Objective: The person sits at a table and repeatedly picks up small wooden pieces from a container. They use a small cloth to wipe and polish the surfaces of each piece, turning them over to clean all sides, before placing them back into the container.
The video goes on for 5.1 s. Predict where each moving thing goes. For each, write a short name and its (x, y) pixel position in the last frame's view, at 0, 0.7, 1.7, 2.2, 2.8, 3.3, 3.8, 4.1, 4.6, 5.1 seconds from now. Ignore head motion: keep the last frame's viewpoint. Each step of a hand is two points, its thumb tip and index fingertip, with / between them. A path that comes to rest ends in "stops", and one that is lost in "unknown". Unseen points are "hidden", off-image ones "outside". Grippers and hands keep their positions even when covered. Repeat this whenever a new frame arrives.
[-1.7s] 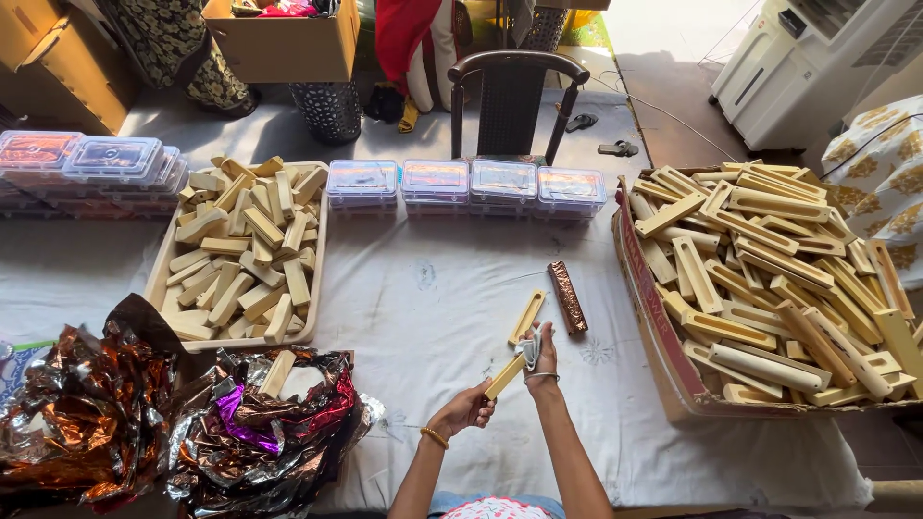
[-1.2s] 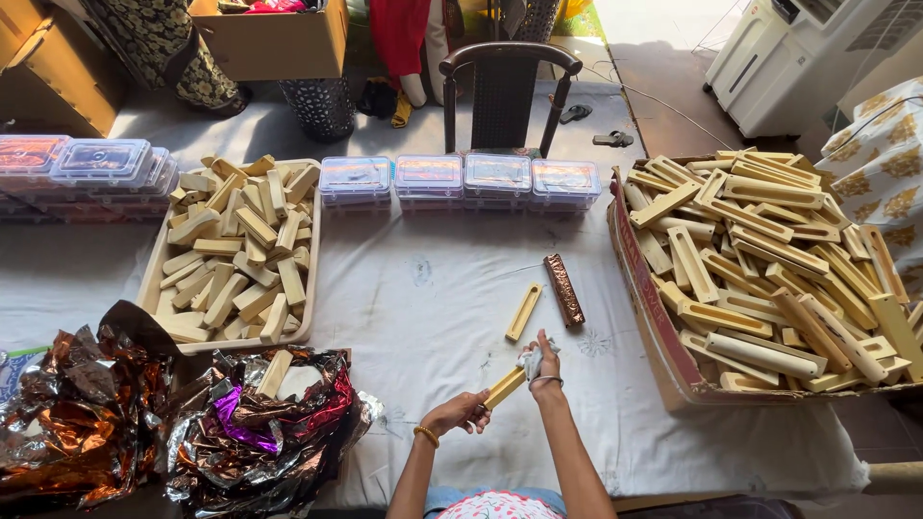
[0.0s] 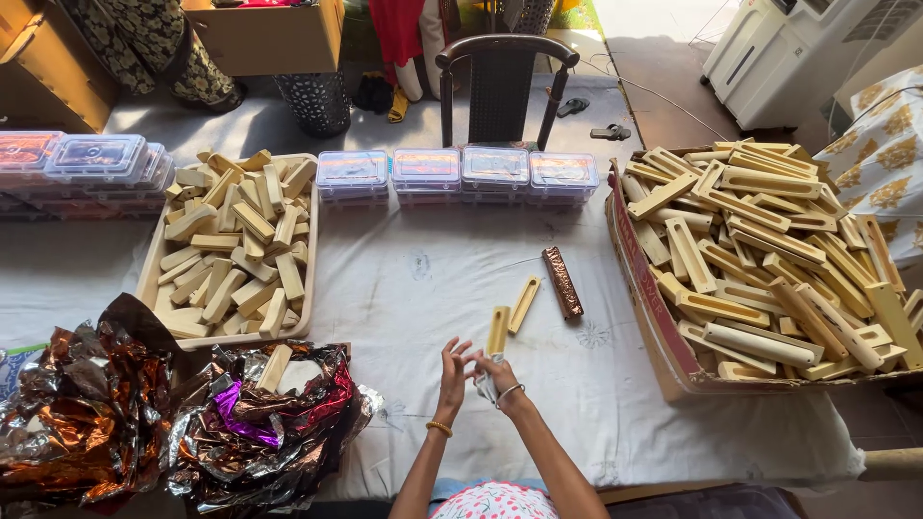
slotted wooden incense holder: (496, 337) (463, 365) (484, 365) (488, 346) (504, 380) (502, 377) (519, 351) (503, 377) (494, 356) (467, 367)
small grey-white cloth: (487, 383) (472, 383) (512, 368) (508, 362) (530, 365) (524, 362) (498, 379) (525, 364) (497, 389) (494, 352)
left hand: (470, 356)/(460, 336) (460, 351)/(458, 339) (465, 354)/(458, 366) (469, 354)/(477, 368) (493, 387)/(475, 409) (495, 381)/(481, 407) (495, 377)/(485, 402) (493, 384)/(479, 405) (478, 374)/(480, 391) (446, 371)/(454, 380)
right hand: (478, 356)/(477, 362) (457, 389)/(459, 383) (513, 340)/(506, 349) (541, 339)/(510, 335) (538, 333)/(540, 337) (524, 332)/(526, 333) (497, 347)/(498, 347) (526, 333)/(528, 333) (482, 358)/(488, 365) (487, 361)/(488, 348)

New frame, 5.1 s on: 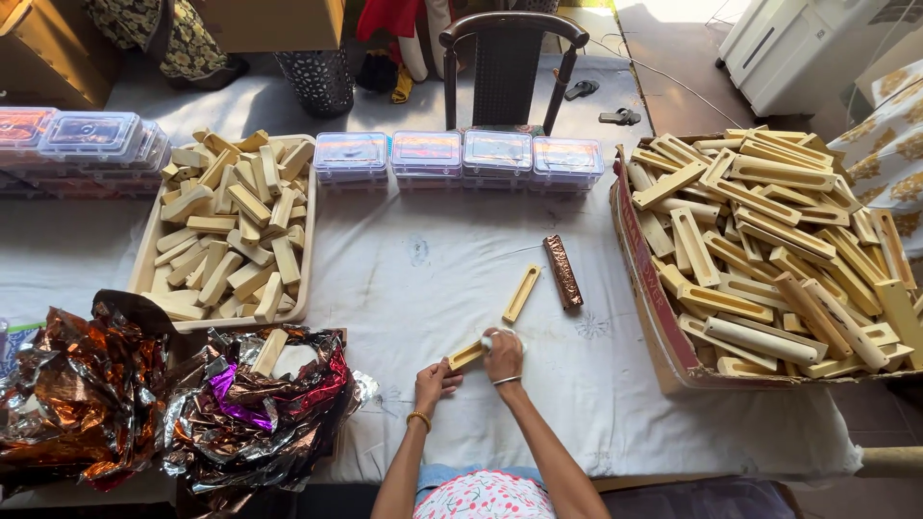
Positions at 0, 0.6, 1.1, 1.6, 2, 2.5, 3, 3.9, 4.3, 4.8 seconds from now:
small grey-white cloth: (496, 339) (504, 352) (488, 351) (487, 352) (460, 368) (470, 366) (466, 366) (471, 368) (497, 354) (466, 351)
right hand: (489, 349)/(490, 335) (476, 367)/(469, 355) (497, 354)/(486, 341) (491, 359)/(478, 347) (460, 370)/(457, 355) (470, 372)/(464, 355) (472, 375)/(464, 358) (485, 379)/(467, 360) (487, 373)/(484, 351) (453, 382)/(450, 350)

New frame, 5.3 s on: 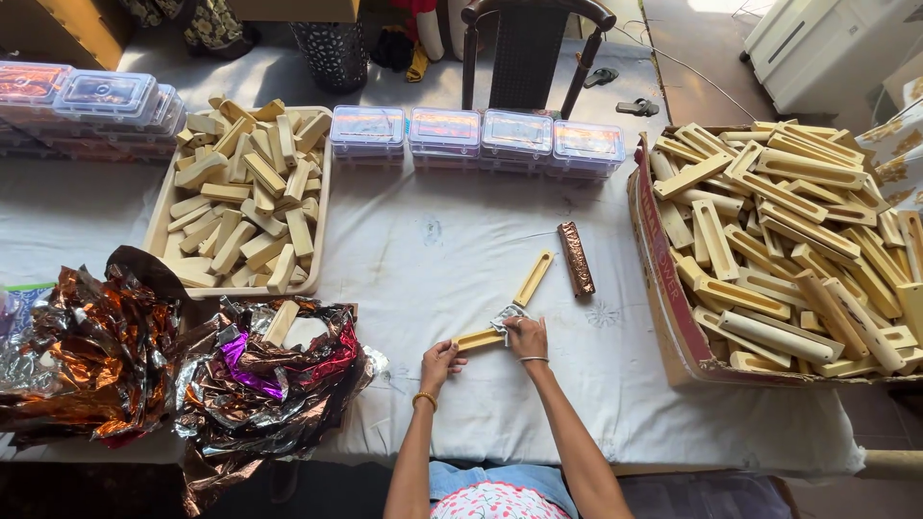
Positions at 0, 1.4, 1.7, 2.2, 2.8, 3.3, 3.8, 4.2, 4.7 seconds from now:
small grey-white cloth: (509, 319) (460, 332) (487, 328) (489, 330) (477, 335) (477, 339) (508, 326) (465, 333) (494, 335)
right hand: (505, 326)/(502, 318) (461, 341)/(455, 334) (493, 337)/(481, 327) (498, 337)/(490, 329) (476, 361)/(471, 336) (465, 363)/(474, 334) (490, 352)/(503, 327) (471, 345)/(463, 332) (479, 359)/(489, 327)

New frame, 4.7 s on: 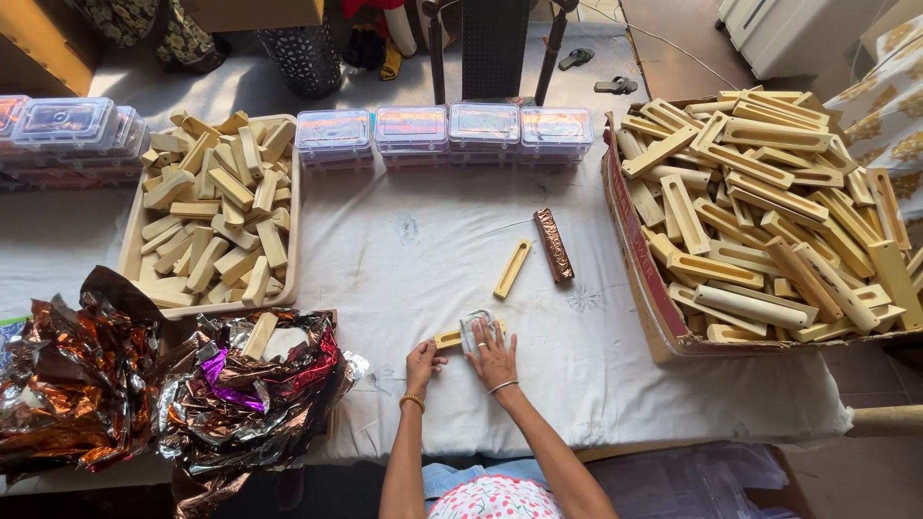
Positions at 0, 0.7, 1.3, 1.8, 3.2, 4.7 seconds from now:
small grey-white cloth: (477, 327) (481, 330) (450, 340) (493, 323) (473, 328) (490, 318)
left hand: (432, 335)/(440, 338) (435, 337)/(443, 339) (430, 336)/(445, 341) (451, 344)/(448, 339) (439, 329)/(438, 323) (461, 352)/(459, 333)
right hand: (465, 353)/(472, 320) (468, 357)/(471, 323) (457, 364)/(442, 335) (487, 341)/(490, 316) (450, 343)/(447, 323) (487, 315)/(486, 309)

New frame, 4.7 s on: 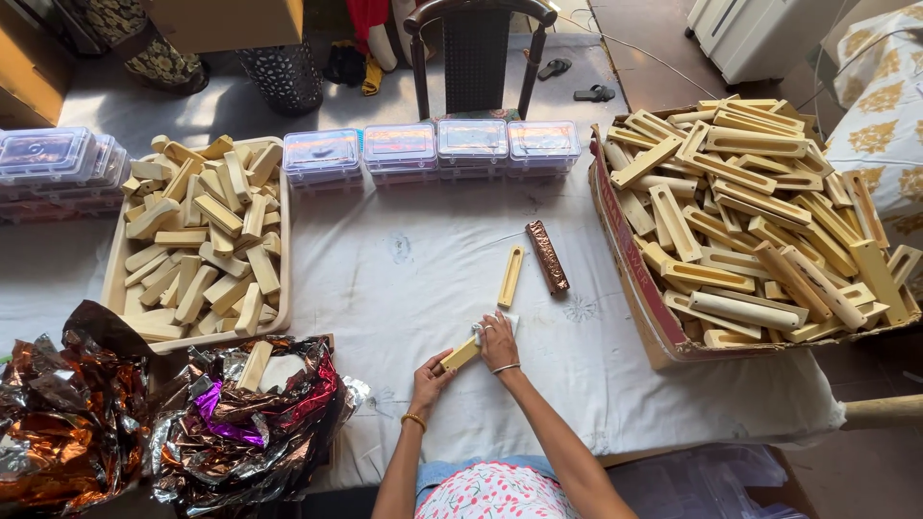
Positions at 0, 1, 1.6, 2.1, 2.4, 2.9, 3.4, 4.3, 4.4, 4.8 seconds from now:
slotted wooden incense holder: (464, 352) (464, 353) (465, 360) (465, 357) (463, 365) (483, 358) (487, 359) (488, 358) (485, 357) (489, 366)
small grey-white cloth: (483, 332) (480, 339) (479, 348) (491, 340) (486, 346) (502, 344) (514, 336) (512, 331) (513, 329) (511, 349)
left hand: (456, 368)/(453, 348) (453, 371)/(437, 341) (453, 374)/(440, 343) (462, 364)/(462, 356) (462, 364)/(467, 358) (478, 367)/(478, 352) (472, 358)/(482, 360) (470, 361)/(481, 362) (474, 361)/(480, 356) (483, 378)/(477, 364)
right hand: (480, 329)/(478, 323) (480, 335)/(478, 328) (465, 365)/(456, 346) (468, 357)/(466, 335) (471, 353)/(474, 330) (506, 328)/(511, 338) (513, 325)/(516, 322) (519, 324)/(514, 326) (519, 321)/(517, 324) (523, 327)/(520, 349)

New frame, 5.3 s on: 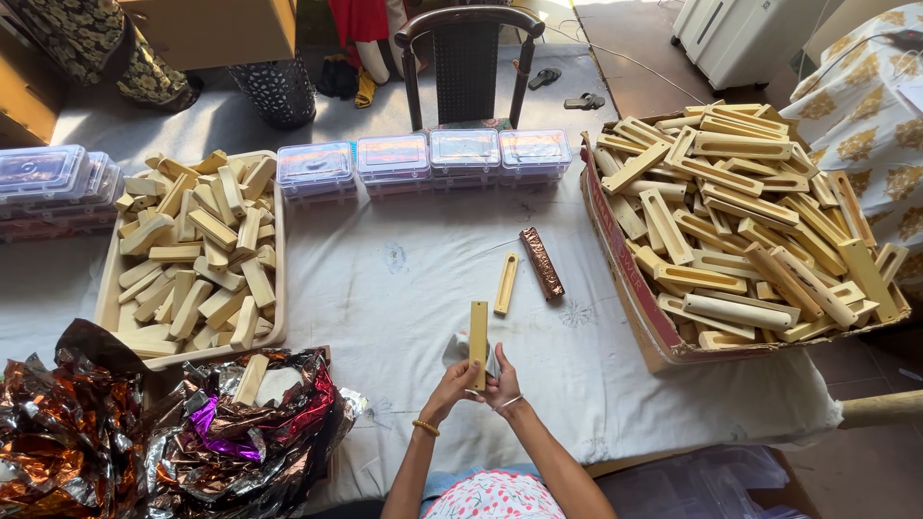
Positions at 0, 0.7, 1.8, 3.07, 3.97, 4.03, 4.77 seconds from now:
slotted wooden incense holder: (477, 343) (484, 353) (485, 360) (481, 342) (485, 330) stops
small grey-white cloth: (460, 350) (475, 353) (527, 325) (476, 340) (471, 338) (470, 336) (486, 321)
left hand: (471, 356)/(485, 366) (473, 364)/(480, 387) (466, 367)/(474, 387) (462, 357)/(481, 368) (474, 360)/(473, 364) stops
right hand: (504, 344)/(478, 343) (504, 331)/(474, 330) (512, 311)/(516, 314) (502, 342)/(500, 361) (469, 324)/(470, 330) (467, 321)/(470, 326) (484, 299)/(484, 307)

